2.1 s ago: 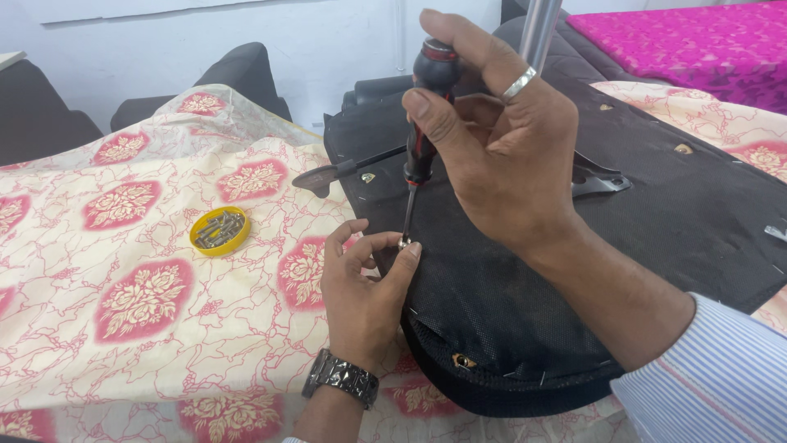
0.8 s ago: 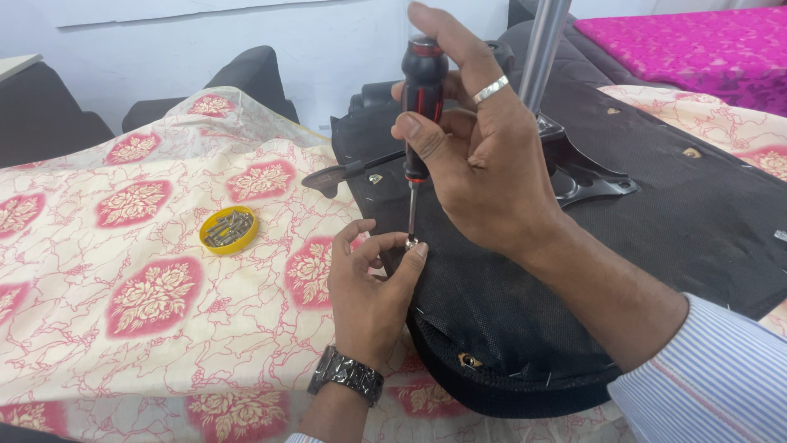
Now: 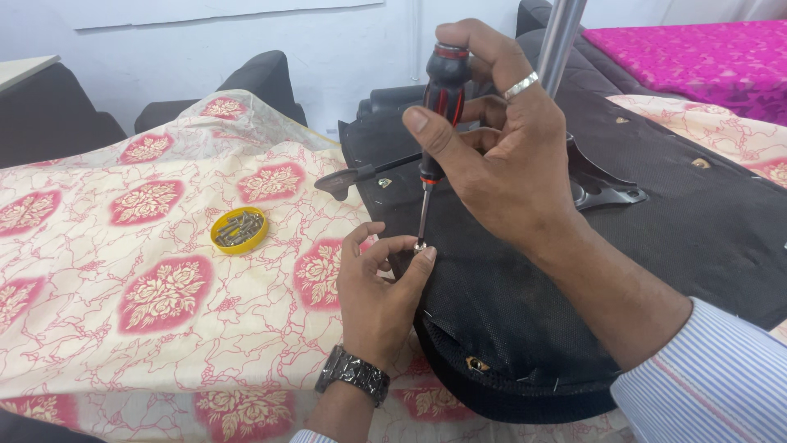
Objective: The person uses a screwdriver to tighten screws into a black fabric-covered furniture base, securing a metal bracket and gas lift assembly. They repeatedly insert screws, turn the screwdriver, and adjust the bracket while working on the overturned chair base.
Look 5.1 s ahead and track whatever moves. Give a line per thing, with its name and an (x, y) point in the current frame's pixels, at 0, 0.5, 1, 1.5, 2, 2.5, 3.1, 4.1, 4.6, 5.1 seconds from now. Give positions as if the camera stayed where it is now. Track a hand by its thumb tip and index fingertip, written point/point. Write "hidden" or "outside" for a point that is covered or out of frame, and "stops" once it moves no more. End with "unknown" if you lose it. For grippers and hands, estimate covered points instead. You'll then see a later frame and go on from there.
left hand: (431, 255)/(414, 247) (429, 256)/(413, 246) (432, 256)/(415, 244) (432, 253)/(416, 246) (430, 253)/(393, 228) (428, 252)/(401, 234) (426, 253)/(411, 241) (425, 253)/(415, 246) stops
right hand: (413, 116)/(446, 38) (428, 113)/(453, 35) (416, 118)/(417, 31) (424, 108)/(423, 38) (403, 131)/(420, 48) (401, 128)/(434, 34) (401, 130)/(436, 28) (439, 92)/(442, 29) (466, 98)/(471, 43) (427, 100)/(459, 42)

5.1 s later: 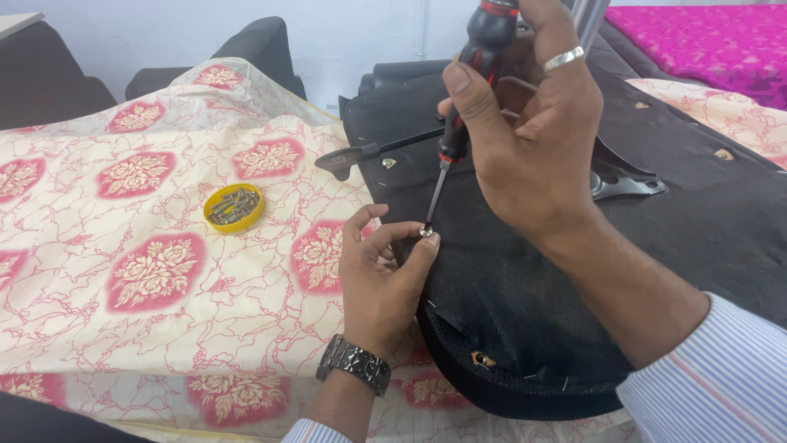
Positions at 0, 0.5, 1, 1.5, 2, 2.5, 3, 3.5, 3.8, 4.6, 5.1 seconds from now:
black and red screwdriver: (460, 123) (439, 122) (445, 122) (445, 125) (444, 124) (445, 118) (449, 115) (479, 118) (487, 71) (478, 178) (475, 175)
small silver screw: (425, 231) (426, 233) (427, 234) (430, 232) (428, 233) (428, 232) (437, 230) (442, 230) (439, 230) (394, 197) hidden
left hand: (434, 240)/(424, 235) (434, 242)/(425, 236) (434, 241)/(424, 236) (436, 242)/(426, 236) (435, 241)/(425, 235) (434, 241)/(425, 233) (434, 241)/(427, 234) (436, 242)/(426, 232) (433, 234)/(428, 233) (395, 201)/(396, 212) (269, 209)/(260, 209)
right hand: (449, 72)/(487, 8) (430, 69)/(436, 20) (428, 72)/(449, 2) (419, 90)/(448, 9) (420, 78)/(448, 14) (439, 60)/(452, 9) (454, 64)/(451, 12) (494, 41)/(502, 30) (471, 84)/(485, 40) (451, 199)/(459, 169) (450, 199)/(457, 169)

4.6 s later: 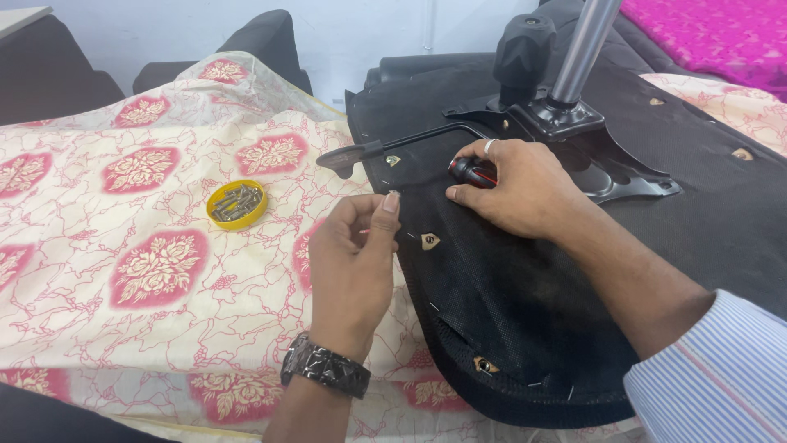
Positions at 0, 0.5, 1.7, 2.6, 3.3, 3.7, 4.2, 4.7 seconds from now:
black and red screwdriver: (482, 174) (479, 171) (480, 170) (419, 203) (362, 241) (351, 257) (389, 273) (447, 302)
black chair seat with gas lift: (594, 225) (594, 225) (594, 225) (594, 225) (595, 219) (592, 208) (601, 217) (618, 205)
left hand: (394, 198)/(395, 210) (264, 205)/(255, 204) (405, 213)/(400, 203) (452, 189)/(458, 171) (396, 225)/(389, 245) (366, 212)/(364, 239) (444, 242)/(428, 248) (522, 292)/(485, 298)
right hand: (453, 196)/(461, 164) (452, 195)/(459, 164) (454, 193)/(461, 163) (595, 19)/(624, 4) outside/(576, 25) outside/(611, 2) outside outside/(647, 8)

